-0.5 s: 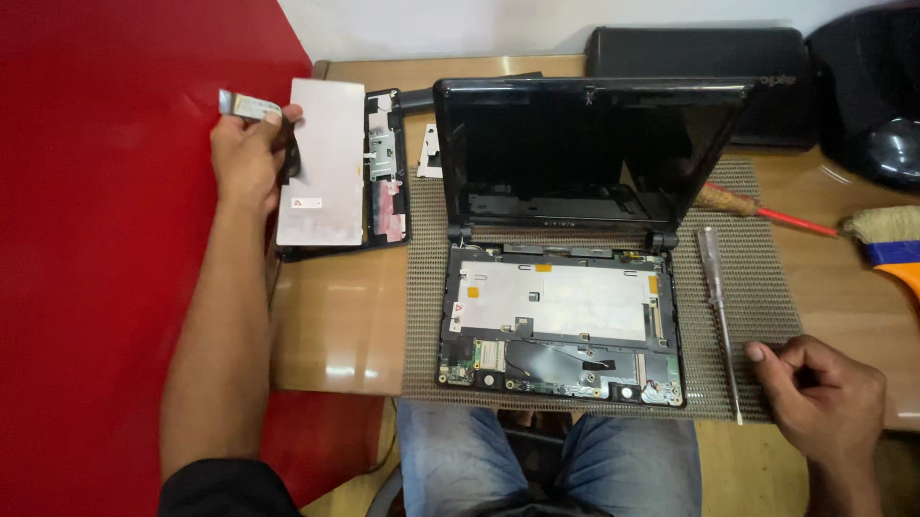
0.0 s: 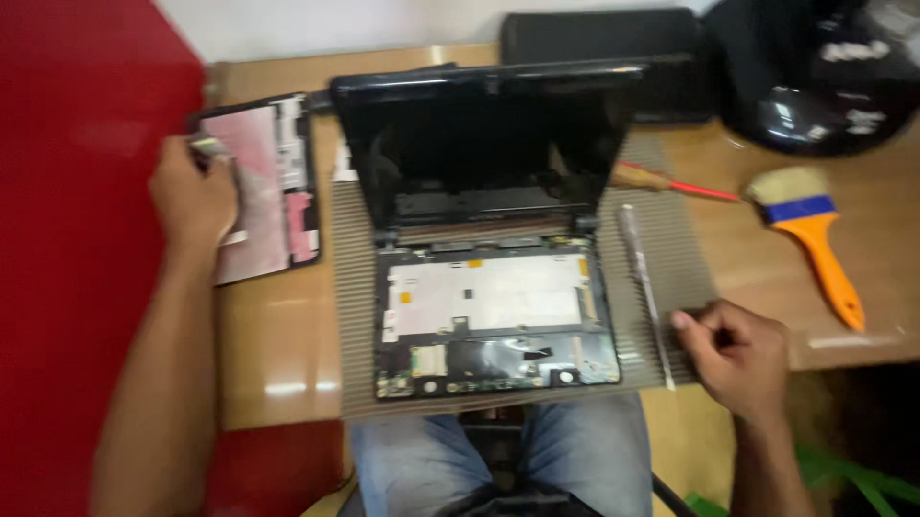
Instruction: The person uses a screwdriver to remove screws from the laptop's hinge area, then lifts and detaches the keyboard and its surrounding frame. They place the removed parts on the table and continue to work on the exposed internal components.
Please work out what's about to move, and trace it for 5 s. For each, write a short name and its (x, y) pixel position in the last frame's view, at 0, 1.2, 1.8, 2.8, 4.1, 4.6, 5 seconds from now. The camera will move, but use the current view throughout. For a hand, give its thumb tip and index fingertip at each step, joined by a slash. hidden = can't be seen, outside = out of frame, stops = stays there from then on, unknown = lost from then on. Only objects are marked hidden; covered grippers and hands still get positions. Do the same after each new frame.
left hand: (212, 159)/(203, 150) (487, 344)/(501, 341) (417, 301)/(425, 292) (446, 357)/(443, 365) (447, 350)/(449, 351) (496, 345)/(500, 343) (491, 350)/(494, 346)
right hand: (679, 315)/(708, 351) (678, 317)/(712, 357) (679, 319)/(710, 352) (592, 331)/(592, 320) (631, 317)/(630, 311) (658, 315)/(657, 308) (660, 315)/(658, 308)

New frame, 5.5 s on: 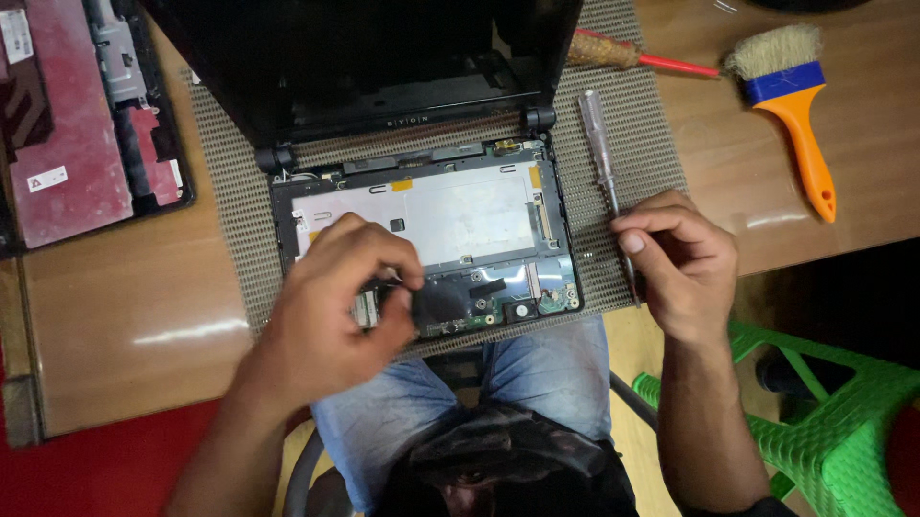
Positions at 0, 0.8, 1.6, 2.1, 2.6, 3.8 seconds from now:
left hand: (406, 296)/(423, 285) (553, 289)/(550, 299) (550, 291)/(543, 306) (536, 297)/(548, 283) (553, 295)/(552, 296) (559, 325)/(549, 301)
right hand: (623, 230)/(621, 223) (573, 306)/(573, 287) (563, 327)/(580, 308) stops

